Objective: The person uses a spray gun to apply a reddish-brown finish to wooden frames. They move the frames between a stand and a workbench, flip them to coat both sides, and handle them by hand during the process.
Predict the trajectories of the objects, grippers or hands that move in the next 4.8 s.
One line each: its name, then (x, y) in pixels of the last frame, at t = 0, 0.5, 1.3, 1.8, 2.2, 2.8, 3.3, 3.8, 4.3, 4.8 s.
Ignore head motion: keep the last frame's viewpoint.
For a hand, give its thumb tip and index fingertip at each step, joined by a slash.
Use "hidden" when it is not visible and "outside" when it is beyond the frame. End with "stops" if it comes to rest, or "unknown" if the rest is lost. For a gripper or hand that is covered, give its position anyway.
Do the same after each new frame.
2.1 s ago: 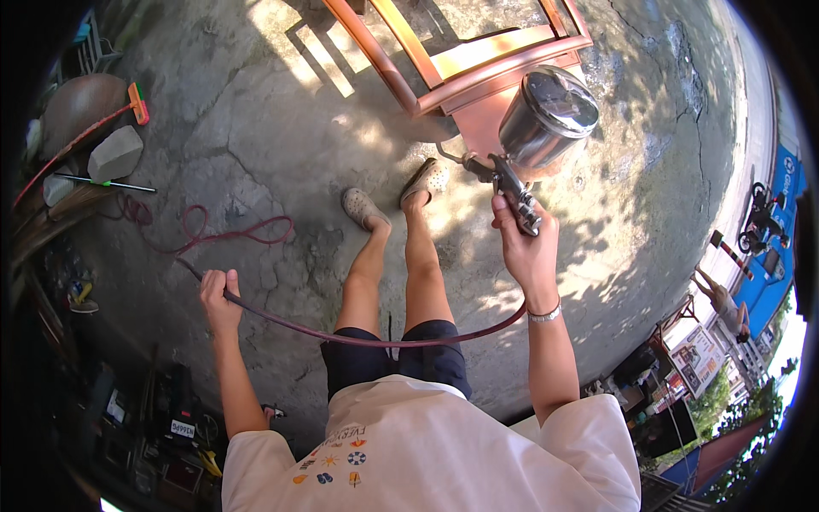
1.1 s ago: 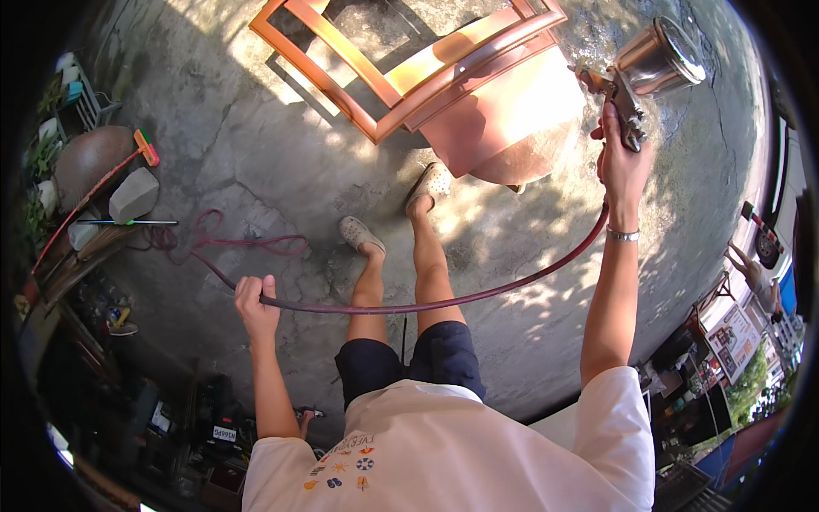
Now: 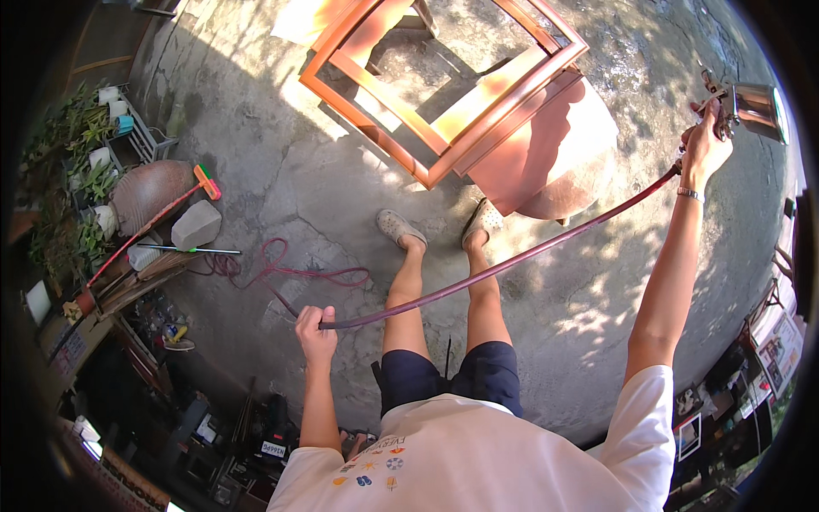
metal spray gun with paint cup: (745, 110) outside outside outside (360, 97) outside (565, 84) (341, 380) (369, 302) (239, 173)
long red air hose: (493, 270) (325, 238) (297, 200) (304, 152) (225, 280) (248, 137) (184, 98) (157, 149) (183, 178) (118, 147)
left hand: (332, 306)/(322, 323) (212, 270)/(211, 287) (193, 224)/(191, 243) (200, 210)/(197, 232) (168, 231)/(169, 248) (162, 180)/(159, 201) (129, 57)/(125, 75) (162, 13)/(150, 23) (164, 56)/(155, 61) (121, 33)/(119, 44)
right hand: (711, 97)/(697, 102) (529, 25)/(527, 42) (446, 17)/(455, 20) outside (327, 158)/(339, 155) outside (481, 72)/(483, 84) (325, 334)/(336, 325) (338, 265)/(336, 258) (202, 164)/(210, 166)

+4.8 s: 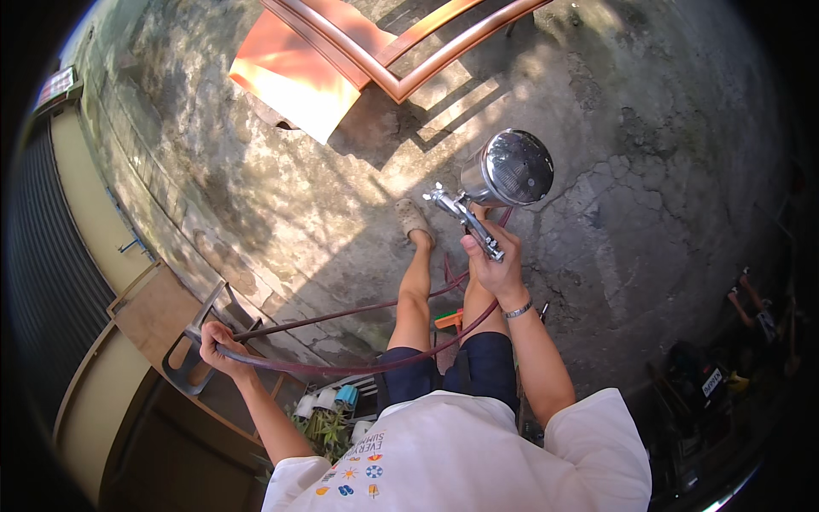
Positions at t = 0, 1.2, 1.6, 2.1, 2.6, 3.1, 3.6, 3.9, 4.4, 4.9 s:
metal spray gun with paint cup: (499, 180) (552, 108) (464, 71) outside hidden outside outside hidden outside outside
long red air hose: (365, 370) (372, 348) (317, 368) (371, 199) (206, 74) (179, 189) (219, 60) outside (141, 156) (183, 110)
left hand: (207, 323)/(225, 336) (223, 288)/(241, 303) (193, 286)/(214, 298) (186, 236)/(207, 259) (116, 194)/(135, 212) (110, 223)/(128, 234) (120, 174)/(135, 196) (130, 147)/(143, 173) (119, 185)/(133, 198) (124, 163)/(136, 184)
right hand: (465, 234)/(471, 231) (517, 168)/(524, 171) (434, 155)/(450, 163) outside/(633, 7) unknown

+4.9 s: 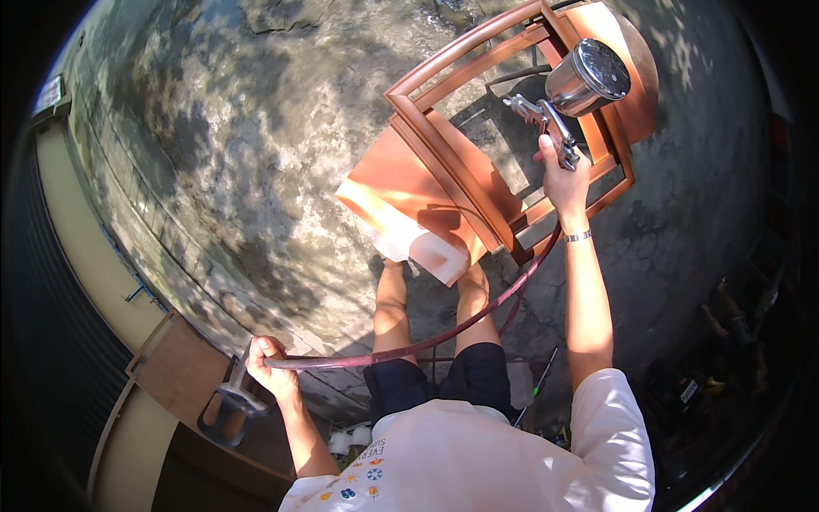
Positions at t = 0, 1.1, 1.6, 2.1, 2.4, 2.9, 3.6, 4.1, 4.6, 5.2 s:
metal spray gun with paint cup: (577, 90) (429, 243) (453, 396) (472, 452) (441, 361) (318, 200) (501, 355) (461, 324) (399, 197) (534, 373)
long red air hose: (429, 343) (294, 385) (228, 386) (301, 377) (250, 305) (181, 263) (314, 329) (264, 311) (193, 283) (314, 328)
left hand: (262, 339)/(278, 352) (193, 304)/(206, 316) (103, 247)/(114, 259) (216, 314)/(206, 310) (162, 232)/(150, 240) (132, 211)/(126, 230) (199, 266)/(183, 276) (169, 238)/(162, 255) (150, 207)/(147, 230) (207, 233)/(191, 244)
right hand: (541, 137)/(542, 133) (388, 314)/(404, 297) (375, 401)/(387, 385) (458, 430)/(457, 417) (409, 336)/(409, 324) (253, 211)/(266, 208) (470, 334)/(466, 330) (410, 307)/(408, 301) (309, 205)/(316, 210) (503, 349)/(488, 347)

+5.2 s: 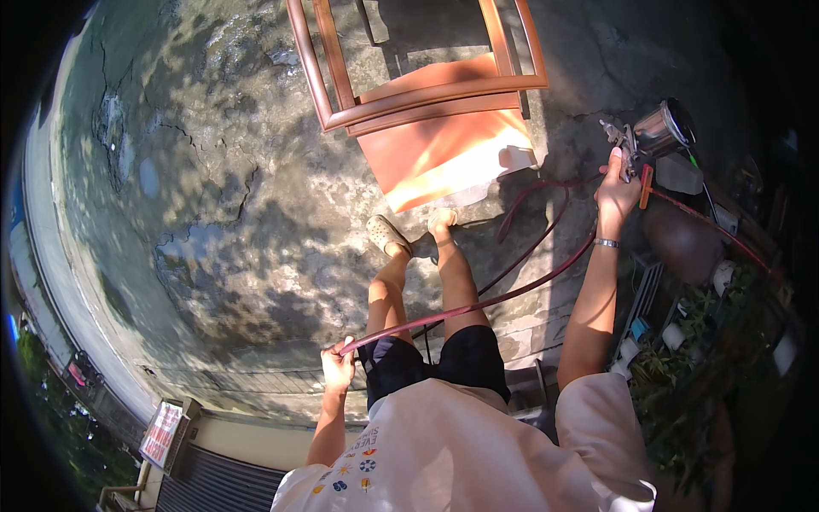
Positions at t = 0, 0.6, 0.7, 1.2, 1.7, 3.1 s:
metal spray gun with paint cup: (654, 134) (493, 72) (487, 38) outside outside outside
long red air hose: (480, 305) (447, 337) (429, 320) (369, 186) (332, 221) (431, 263)
left hand: (351, 337)/(350, 357) (322, 331)/(329, 351) (309, 327)/(317, 351) (275, 301)/(278, 325) (260, 303)/(269, 325) (364, 332)/(370, 339)
right hand: (613, 148)/(606, 162) (471, 152)/(473, 163) (459, 119)/(464, 127) outside/(496, 15) (352, 13)/(359, 19) outside

